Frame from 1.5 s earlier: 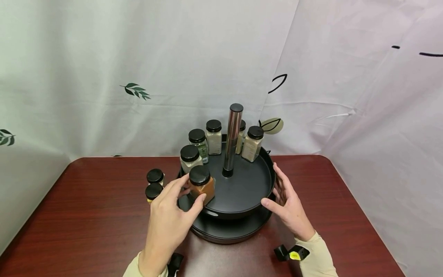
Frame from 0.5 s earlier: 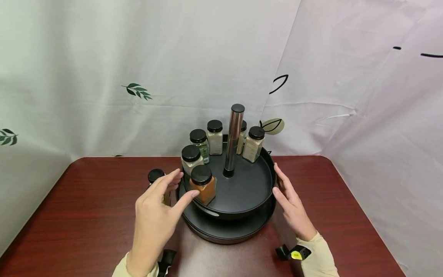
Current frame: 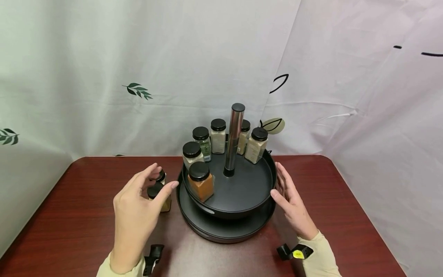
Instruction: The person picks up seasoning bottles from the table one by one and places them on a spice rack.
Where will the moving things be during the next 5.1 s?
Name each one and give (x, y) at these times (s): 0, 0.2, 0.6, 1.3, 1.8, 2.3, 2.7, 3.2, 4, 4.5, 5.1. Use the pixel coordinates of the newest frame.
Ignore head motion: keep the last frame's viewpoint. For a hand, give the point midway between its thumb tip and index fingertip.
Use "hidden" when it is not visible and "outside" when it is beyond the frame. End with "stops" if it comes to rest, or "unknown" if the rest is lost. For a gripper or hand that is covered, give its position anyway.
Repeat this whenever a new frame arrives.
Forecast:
yellow spice bottle: (161, 199) (161, 199) (161, 199) (168, 209) (167, 209) (169, 212) (171, 214) (174, 216) (173, 210) (171, 202) (175, 197)
left hand: (162, 175) (160, 177) (156, 183) (156, 204) (155, 208) (156, 212) (158, 213) (159, 213) (155, 208) (151, 202) (149, 194)

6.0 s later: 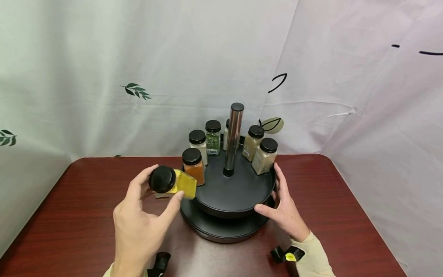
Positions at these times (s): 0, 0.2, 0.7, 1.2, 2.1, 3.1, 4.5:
yellow spice bottle: (173, 182) (180, 183) (194, 184) (205, 187) (210, 187) (211, 187) (209, 179)
left hand: (163, 181) (171, 183) (188, 185) (198, 187) (203, 187) (199, 188) (145, 185)

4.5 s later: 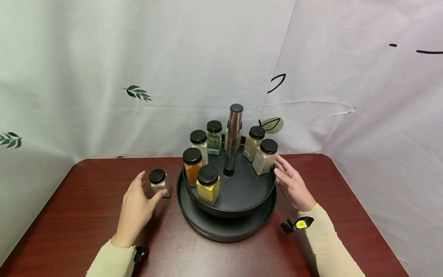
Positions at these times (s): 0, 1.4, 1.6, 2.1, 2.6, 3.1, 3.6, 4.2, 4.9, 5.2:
off-white spice bottle: (161, 183) (161, 183) (161, 183) (160, 184) (154, 183) (158, 184) (175, 186) (201, 189) (217, 185) (223, 186)
left hand: (147, 182) (154, 182) (154, 181) (152, 183) (142, 183) (141, 183) (148, 186) (173, 188) (197, 186) (207, 186)
right hand: (273, 161) (273, 170) (272, 172) (271, 176) stops

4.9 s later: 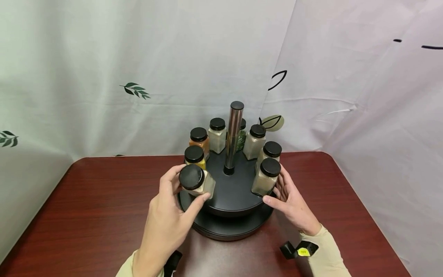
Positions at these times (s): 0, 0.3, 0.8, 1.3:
off-white spice bottle: (198, 182) (208, 183) (211, 186) (215, 184)
left hand: (193, 182) (203, 183) (208, 185) (212, 183)

